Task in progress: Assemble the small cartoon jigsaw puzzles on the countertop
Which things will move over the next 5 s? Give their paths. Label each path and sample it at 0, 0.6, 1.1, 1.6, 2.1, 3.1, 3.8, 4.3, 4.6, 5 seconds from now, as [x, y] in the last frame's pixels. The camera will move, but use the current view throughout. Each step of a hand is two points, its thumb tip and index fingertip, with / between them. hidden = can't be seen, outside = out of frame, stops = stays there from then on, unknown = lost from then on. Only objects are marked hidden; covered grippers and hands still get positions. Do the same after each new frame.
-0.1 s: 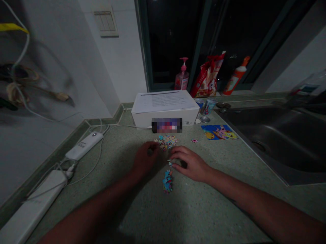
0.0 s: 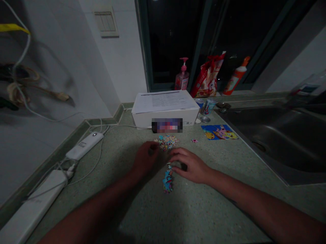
blue and white puzzle piece: [170, 166] [167, 174] stops
left hand: [156, 149]/[158, 146] [157, 151]/[160, 147] [162, 152]/[163, 148] [164, 153]/[165, 151] [164, 153]/[165, 152] [161, 154]/[164, 153] [165, 156]/[168, 158] [167, 156]/[168, 156] [164, 153]/[165, 154] [165, 153]/[167, 155]
right hand: [173, 168]/[169, 163] [172, 180]/[168, 174] [171, 175]/[168, 171] [171, 173]/[168, 171] [172, 171]/[169, 169] [173, 166]/[170, 166] [173, 157]/[171, 157] [173, 155]/[172, 156] [172, 158]/[171, 158] [172, 159]/[166, 153]

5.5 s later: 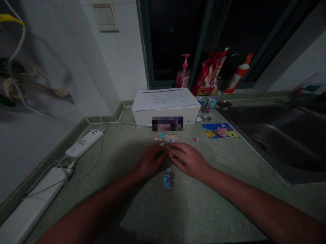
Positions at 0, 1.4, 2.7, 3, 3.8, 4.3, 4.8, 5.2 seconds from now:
pink and blue puzzle piece: [170, 155] [174, 171] stops
left hand: [167, 153]/[169, 154] [151, 145]/[155, 143] [156, 148]/[155, 146] [156, 148]/[156, 146] [156, 149]/[156, 147] [156, 150]/[157, 148] [164, 155]/[165, 154] [166, 155]/[165, 155]
right hand: [173, 158]/[167, 153] [175, 176]/[173, 168] [175, 166]/[172, 165] [175, 166]/[172, 165] [175, 166]/[172, 165] [175, 161]/[172, 160] [172, 157]/[168, 154] [172, 158]/[168, 154]

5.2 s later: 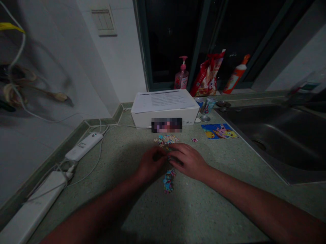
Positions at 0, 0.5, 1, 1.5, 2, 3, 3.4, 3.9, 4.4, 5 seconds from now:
blue patterned puzzle piece: [168, 153] [175, 147] [187, 139] [188, 141] hidden hidden hidden hidden hidden hidden
left hand: [166, 157]/[164, 156] [163, 154]/[163, 152] [161, 154]/[162, 153] [163, 155]/[165, 147] [165, 156]/[168, 146] [165, 154]/[169, 151] [165, 155]/[169, 151] [166, 155]/[167, 155] [164, 150]/[165, 148] [164, 150]/[165, 148]
right hand: [171, 160]/[168, 155] [178, 150]/[176, 145] [188, 141]/[187, 138] [190, 142]/[188, 139] [177, 150]/[172, 147] [176, 147]/[169, 141] [175, 147]/[167, 141] [176, 150]/[168, 147] [171, 154]/[166, 148] [170, 153]/[167, 148]

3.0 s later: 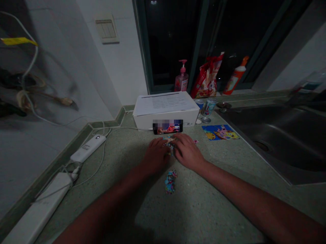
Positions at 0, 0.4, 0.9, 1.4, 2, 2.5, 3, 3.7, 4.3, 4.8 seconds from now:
yellow puzzle piece: hidden hidden hidden [169, 149] [169, 149] [169, 149] [173, 145] [188, 138] stops
left hand: [167, 155]/[170, 153] [167, 156]/[171, 152] [167, 156]/[169, 156] [165, 152]/[166, 150] [165, 152]/[166, 150] [165, 150]/[166, 147] [160, 145]/[161, 143] [160, 145]/[162, 144] [161, 145]/[162, 144] [162, 149]/[165, 146]
right hand: [177, 149]/[170, 143] [176, 149]/[169, 142] [177, 152]/[170, 149] [172, 156]/[168, 149] [171, 155]/[168, 149] [172, 154]/[169, 149] [176, 148]/[173, 143] [191, 139]/[190, 137] [197, 139]/[194, 140] [196, 142]/[195, 144]

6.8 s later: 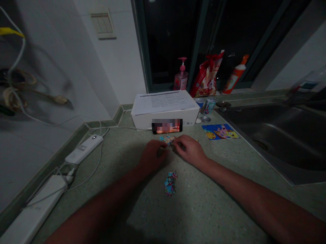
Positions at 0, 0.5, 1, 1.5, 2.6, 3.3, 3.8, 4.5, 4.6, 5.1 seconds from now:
whitish patterned puzzle piece: [172, 143] [169, 148] [169, 148] [170, 149] [170, 148] [171, 148] [171, 148] [172, 145] [176, 141] [190, 139]
left hand: [165, 151]/[167, 147] [167, 152]/[169, 152] [166, 151]/[168, 151] [163, 151]/[167, 150] [165, 151]/[167, 147] [166, 150]/[167, 148] [166, 150]/[168, 148] [164, 150]/[166, 146] [162, 149]/[165, 145] [160, 150]/[160, 147]
right hand: [176, 144]/[175, 145] [172, 152]/[170, 153] [173, 150]/[171, 151] [172, 150]/[172, 150] [173, 150]/[172, 149] [172, 152]/[171, 147] [172, 151]/[171, 147] [175, 147]/[173, 143] [179, 143]/[177, 140] [192, 140]/[191, 139]

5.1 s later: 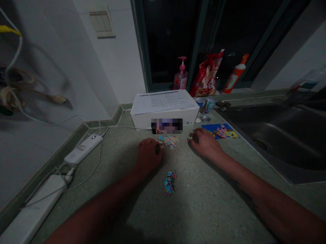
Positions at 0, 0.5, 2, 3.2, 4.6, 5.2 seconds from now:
pink puzzle piece: hidden hidden hidden [168, 148] [171, 146] [174, 143]
right hand: [192, 139]/[191, 138] [188, 143]/[187, 139] [174, 153]/[170, 149] [171, 154]/[167, 148] [172, 148]/[170, 143] [176, 145]/[174, 141]

